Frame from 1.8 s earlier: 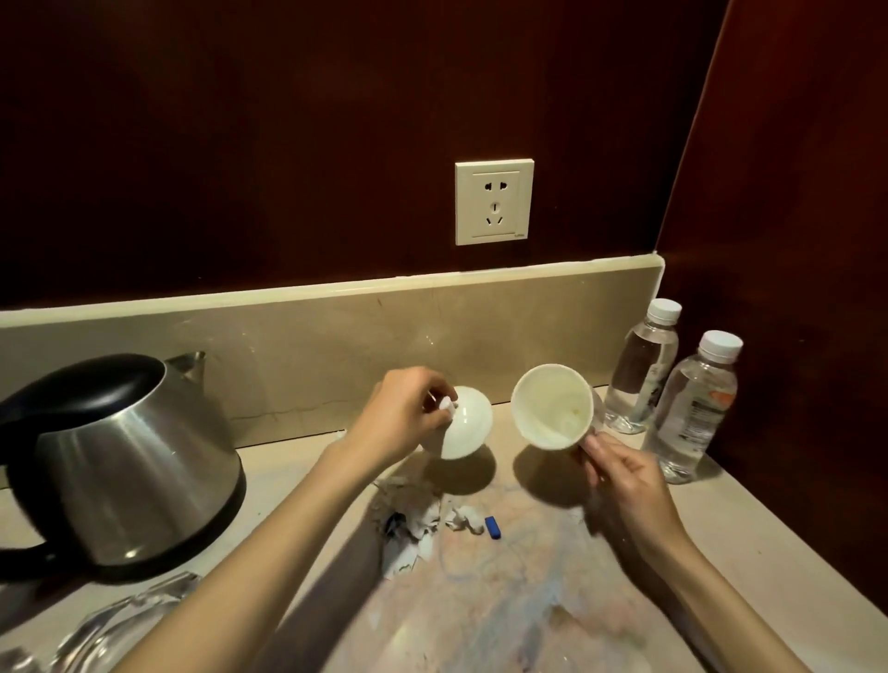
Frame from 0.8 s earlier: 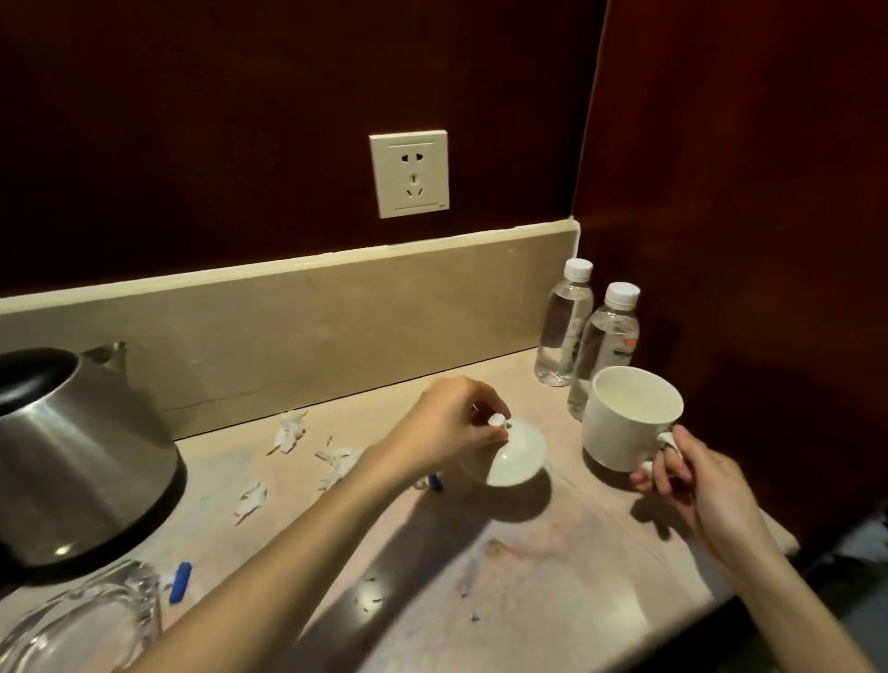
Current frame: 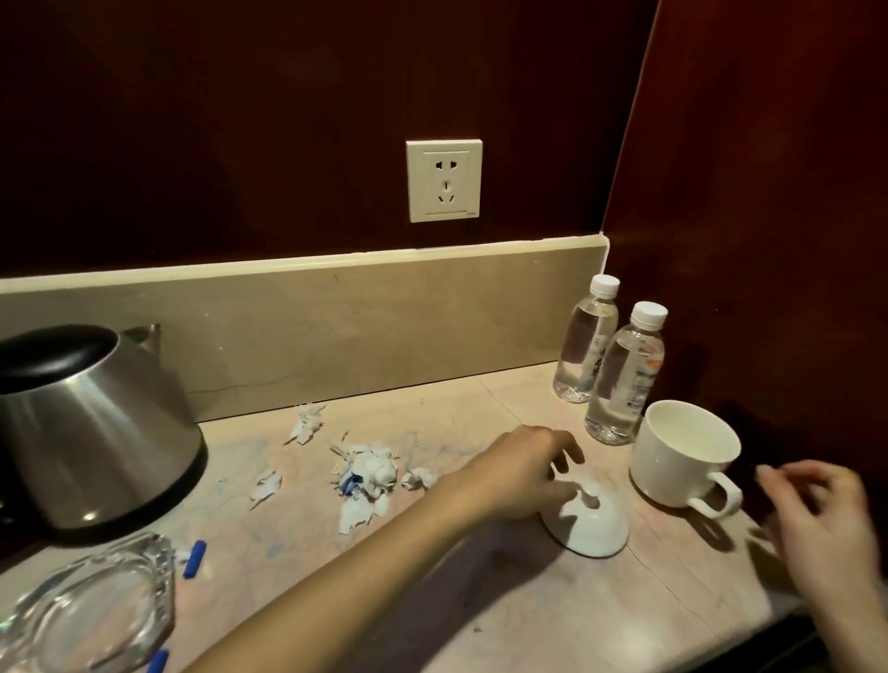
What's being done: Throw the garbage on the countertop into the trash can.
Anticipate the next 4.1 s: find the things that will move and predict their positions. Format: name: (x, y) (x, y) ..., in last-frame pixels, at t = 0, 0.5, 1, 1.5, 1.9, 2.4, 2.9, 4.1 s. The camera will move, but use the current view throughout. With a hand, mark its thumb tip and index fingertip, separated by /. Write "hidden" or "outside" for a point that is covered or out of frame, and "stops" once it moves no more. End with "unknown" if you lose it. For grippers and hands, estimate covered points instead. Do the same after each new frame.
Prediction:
steel kettle with black handle: (86, 433) (86, 433) (86, 433) (82, 436) (9, 434) outside outside outside
square glass ashtray: (92, 611) (92, 611) (92, 611) (92, 611) (92, 611) (62, 633) (27, 629) outside
pile of white paper scraps and blue bits: (365, 482) (365, 482) (365, 482) (365, 482) (365, 482) (365, 482) (365, 482) (351, 496)
left hand: (582, 486)/(581, 457) (216, 464)/(225, 454) outside outside outside outside outside (233, 465)/(240, 444)
right hand: (752, 459)/(767, 472) (389, 447)/(388, 439) (131, 492)/(138, 481) (112, 475)/(123, 460) (113, 470)/(128, 456) (104, 540)/(117, 518) (84, 548)/(103, 532) (329, 439)/(291, 430)

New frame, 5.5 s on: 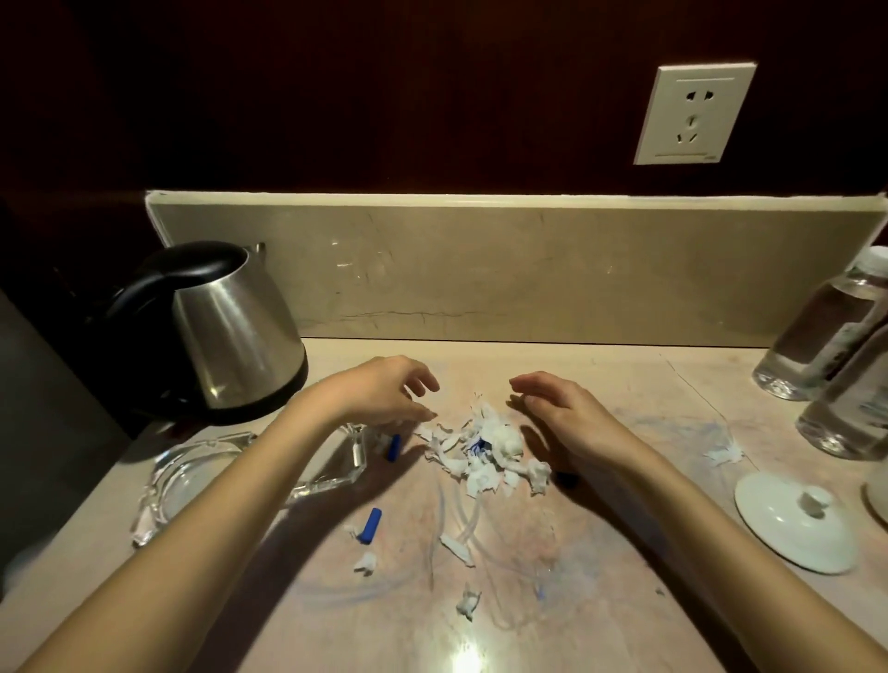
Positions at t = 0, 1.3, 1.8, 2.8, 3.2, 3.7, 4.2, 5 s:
pile of white paper scraps and blue bits: (484, 450) (460, 479) (456, 482) (447, 472) (459, 473) (469, 452) (466, 439) (369, 494)
left hand: (438, 411)/(440, 384) (432, 474)/(449, 429) (414, 493)/(434, 433) (430, 499)/(439, 419) (434, 505)/(444, 400) (452, 463)/(460, 438) (459, 456)/(459, 424) (363, 496)/(362, 476)
right hand: (525, 397)/(507, 386) (560, 429)/(544, 428) (503, 445)/(494, 444) (460, 496)/(465, 402) (504, 514)/(489, 417) (460, 488)/(458, 443) (464, 443)/(462, 441) (372, 482)/(366, 479)

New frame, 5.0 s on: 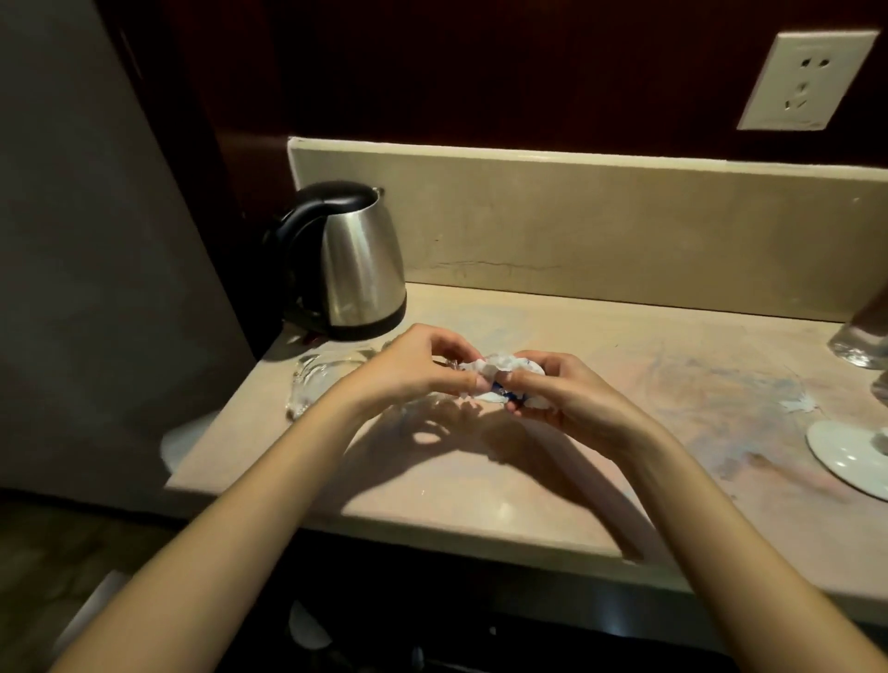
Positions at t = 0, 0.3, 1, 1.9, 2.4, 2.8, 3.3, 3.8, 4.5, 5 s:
pile of white paper scraps and blue bits: (502, 377) (424, 488) outside outside stops
small blue piece with paper bits: hidden (540, 382) (540, 382) (540, 382) (540, 382) (540, 382) (540, 382) (544, 381) (563, 374) (633, 398)
left hand: (488, 387)/(486, 372) (396, 521)/(394, 498) outside outside outside (370, 492)/(387, 495) (529, 386)/(535, 365) (542, 389)/(546, 377) (577, 399)/(578, 380) (634, 396)/(647, 389)
right hand: (496, 376)/(484, 379) (412, 509)/(397, 504) outside outside outside (403, 537)/(393, 531) (564, 384)/(563, 382) (544, 397)/(557, 376) (561, 382)/(589, 378) (687, 360)/(688, 370)

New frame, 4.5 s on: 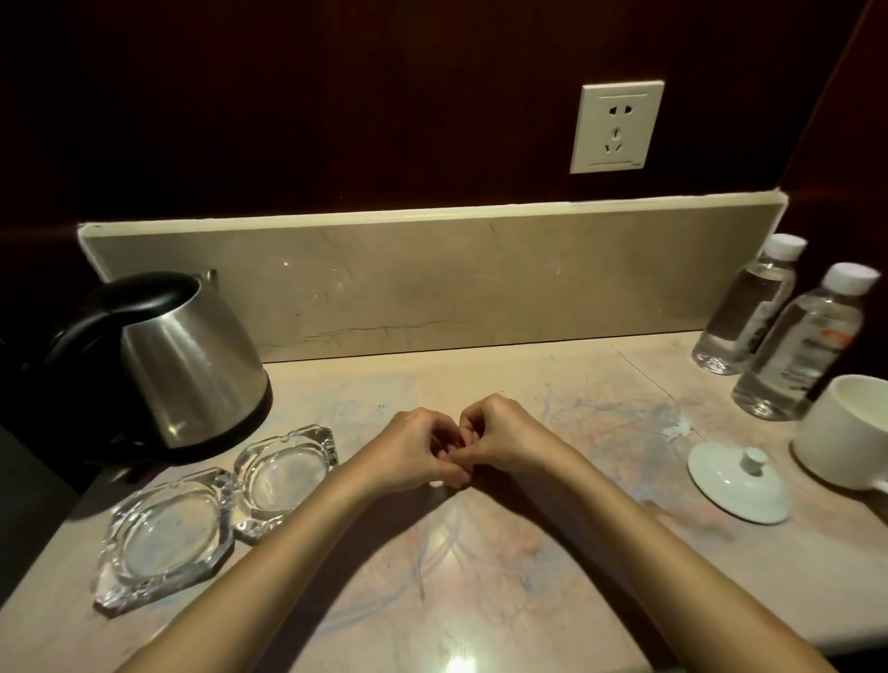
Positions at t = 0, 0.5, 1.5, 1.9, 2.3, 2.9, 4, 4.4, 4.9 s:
small blue piece with paper bits: (451, 450) (528, 457) (525, 468) (525, 468) (467, 473) (455, 481) (408, 554) outside outside
left hand: (467, 480)/(465, 457) (525, 461)/(537, 449) (500, 485)/(514, 442) (443, 503)/(463, 444) (432, 502)/(440, 452) (443, 486)/(443, 472) (380, 582)/(390, 554) outside outside
right hand: (449, 461)/(474, 454) (568, 413)/(570, 423) (553, 437)/(542, 453) (550, 482)/(536, 439) (476, 487)/(462, 466) (449, 513)/(445, 472) (382, 582)/(400, 573) outside outside

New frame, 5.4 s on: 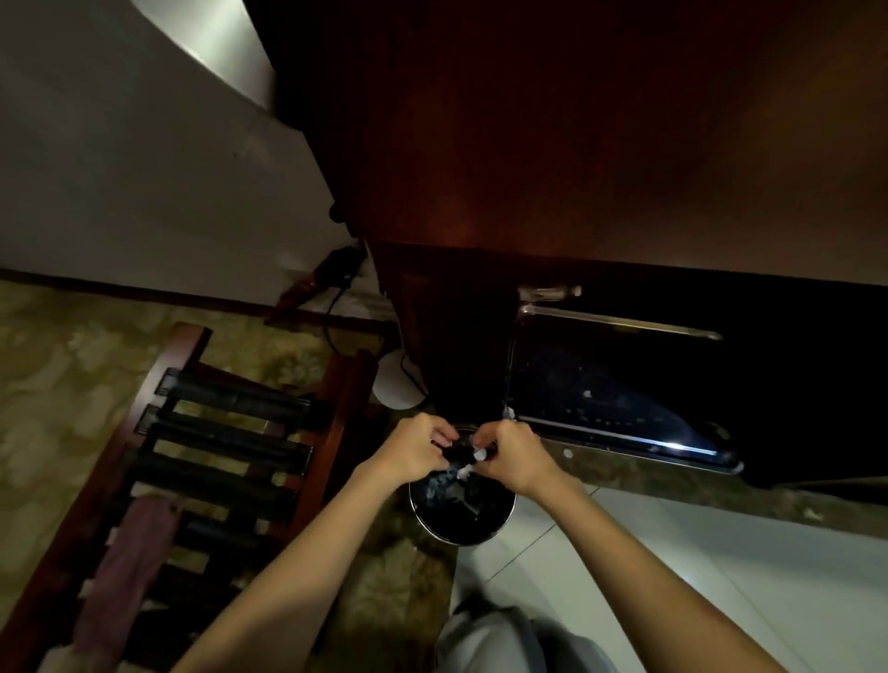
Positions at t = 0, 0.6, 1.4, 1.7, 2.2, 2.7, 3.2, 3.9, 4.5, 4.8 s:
small white paper scrap: outside outside outside outside outside outside hidden hidden (443, 449) (468, 473)
left hand: (445, 467)/(455, 441) (548, 353)/(578, 290) unknown
right hand: (473, 465)/(471, 438) (594, 322)/(572, 272) unknown

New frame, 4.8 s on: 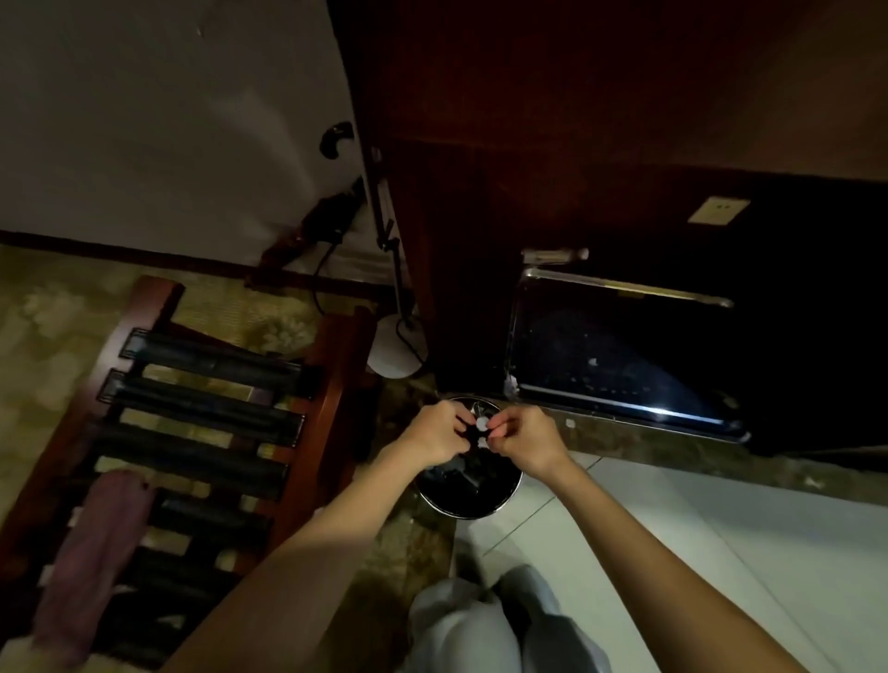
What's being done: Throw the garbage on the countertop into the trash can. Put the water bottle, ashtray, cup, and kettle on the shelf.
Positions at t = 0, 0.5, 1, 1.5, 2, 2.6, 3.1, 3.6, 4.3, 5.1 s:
left hand: (466, 447)/(471, 424) (470, 426)/(473, 399) unknown
right hand: (493, 446)/(486, 434) (525, 431)/(526, 414) unknown

